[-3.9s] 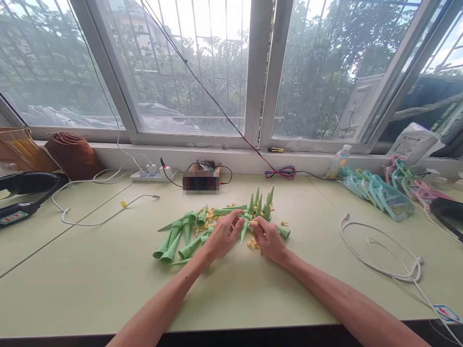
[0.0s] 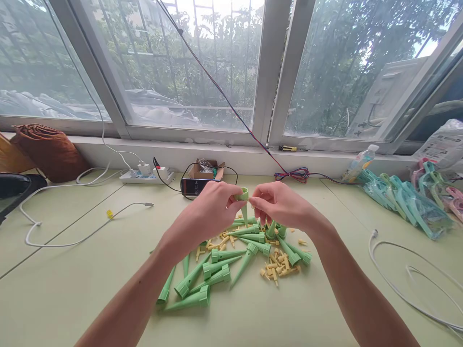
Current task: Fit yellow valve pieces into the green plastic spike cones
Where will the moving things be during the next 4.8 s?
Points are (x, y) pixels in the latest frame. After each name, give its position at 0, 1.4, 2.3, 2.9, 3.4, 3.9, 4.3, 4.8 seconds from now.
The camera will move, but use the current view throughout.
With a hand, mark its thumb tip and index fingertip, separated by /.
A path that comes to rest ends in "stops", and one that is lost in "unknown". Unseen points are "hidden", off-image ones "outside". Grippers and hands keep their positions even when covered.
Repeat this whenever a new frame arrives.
green plastic spike cone: (245, 205) (237, 222) (244, 204) (242, 200) (251, 190) (240, 191) stops
small yellow valve piece: (250, 200) (244, 212) (250, 201) (251, 197) (258, 194) (252, 182) (253, 185) (250, 188)
left hand: (244, 202)/(234, 214) (235, 215)/(232, 225) (247, 212)/(242, 210) (250, 210)/(245, 200) (247, 196)/(255, 196) (253, 187)/(245, 185) (252, 190)/(246, 185) (248, 193)/(244, 184)
right hand: (250, 200)/(255, 213) (248, 219)/(258, 226) (249, 201)/(253, 212) (253, 191)/(257, 205) (251, 188)/(261, 202) (249, 187)/(251, 189) (253, 185)/(251, 190) (251, 189)/(253, 201)

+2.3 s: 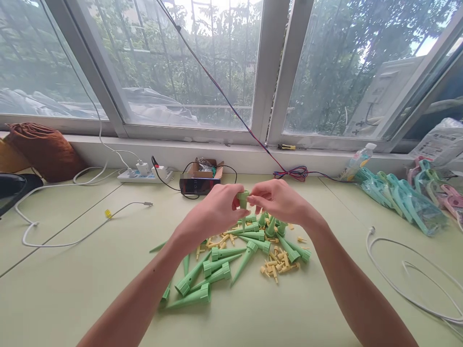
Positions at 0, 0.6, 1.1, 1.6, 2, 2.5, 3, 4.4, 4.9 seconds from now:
green plastic spike cone: (243, 202) (241, 198) (250, 188) (240, 189) (243, 191) (241, 192) (245, 188) (239, 197) (240, 198)
small yellow valve piece: (250, 200) (251, 196) (258, 192) (251, 181) (252, 183) (249, 186) (254, 191) (248, 192) (250, 193)
left hand: (247, 211)/(242, 209) (249, 208)/(244, 198) (247, 195)/(255, 194) (252, 185)/(245, 183) (252, 188)/(246, 183) (247, 192)/(244, 182) (250, 188)/(252, 187) (248, 190)/(244, 185) (247, 193)/(246, 187)
right hand: (248, 199)/(252, 210) (252, 189)/(257, 203) (250, 186)/(260, 200) (248, 185)/(251, 187) (252, 184)/(250, 188) (250, 187)/(253, 199) (248, 185)/(258, 200) (247, 196)/(250, 196) (248, 204)/(253, 197)

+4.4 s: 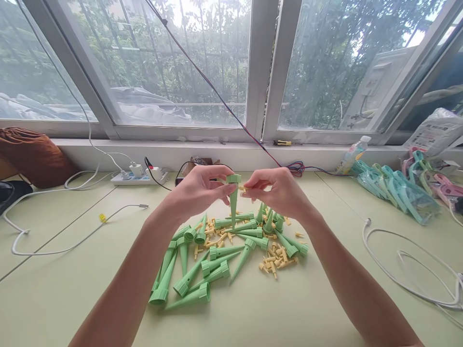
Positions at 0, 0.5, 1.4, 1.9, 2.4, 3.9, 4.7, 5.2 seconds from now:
small yellow valve piece: (242, 190) (244, 190) (244, 185) (246, 182) (245, 181) (242, 178) (242, 181) (248, 183)
right hand: (242, 194)/(245, 194) (242, 202)/(247, 194) (243, 186)/(248, 193) (243, 175)/(248, 193) (243, 175)/(251, 193) (240, 179)/(245, 185) (243, 181)/(247, 192) (243, 178)/(255, 195)

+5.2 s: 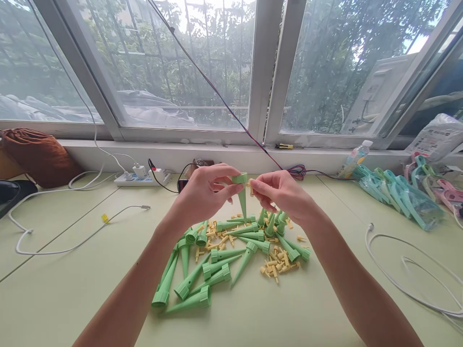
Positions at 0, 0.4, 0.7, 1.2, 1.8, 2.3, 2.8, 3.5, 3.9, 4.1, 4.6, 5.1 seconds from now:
green plastic spike cone: (242, 192) (239, 192) (237, 194) (234, 196) (233, 196) (225, 204) (225, 219) (230, 224) (236, 220) (238, 216) (239, 236) (243, 247)
small yellow valve piece: (251, 186) (245, 188) (244, 192) (241, 192) (230, 194) (171, 209) (184, 231) (254, 259) hidden hidden (255, 266) (256, 275)
left hand: (250, 186)/(247, 182) (246, 187)/(243, 186) (247, 189)/(243, 188) (243, 193)/(242, 192) (243, 192)/(236, 194) (230, 197)/(230, 197) (229, 208)/(232, 217) (232, 218)/(236, 220) (238, 214)/(237, 218) (244, 207)/(239, 210) (244, 231)/(239, 234) (241, 244)/(240, 244)
right hand: (246, 181)/(258, 198) (242, 186)/(253, 199) (240, 189)/(249, 201) (237, 193)/(247, 204) (236, 190)/(243, 198) (232, 199)/(236, 201) (232, 212)/(233, 216) (242, 218)/(241, 221) (246, 213)/(244, 219) (247, 205)/(245, 211) (248, 234)/(243, 232) (255, 245)/(247, 237)

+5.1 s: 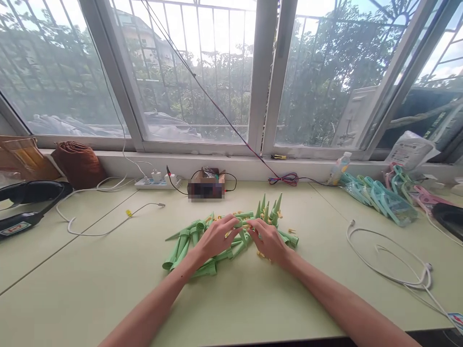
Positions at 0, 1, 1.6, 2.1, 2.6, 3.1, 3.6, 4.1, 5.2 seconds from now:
green plastic spike cone: (242, 232) (245, 247) (245, 249) (245, 249) (245, 247) (246, 247) (246, 248) (246, 248) (242, 249)
small yellow valve piece: (248, 227) (260, 252) (253, 257) stops
right hand: (251, 231)/(246, 225) (264, 245)/(267, 251) (266, 246)/(268, 252) (265, 241)/(266, 248) (264, 233)/(264, 240) (260, 234)/(261, 240) (259, 237)/(256, 238) (259, 237)/(256, 237) (259, 239)/(258, 246)

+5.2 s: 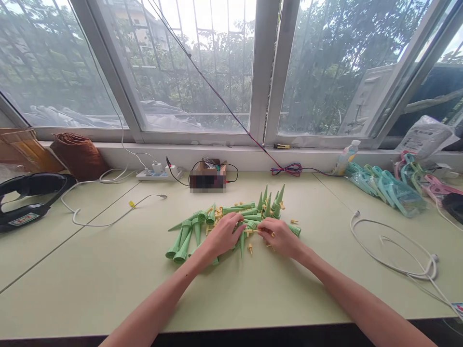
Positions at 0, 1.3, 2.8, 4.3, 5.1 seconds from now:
right hand: (259, 229)/(258, 236) (260, 227)/(258, 228) (258, 228)/(256, 228) (254, 231)/(252, 230) (253, 232)/(252, 229)

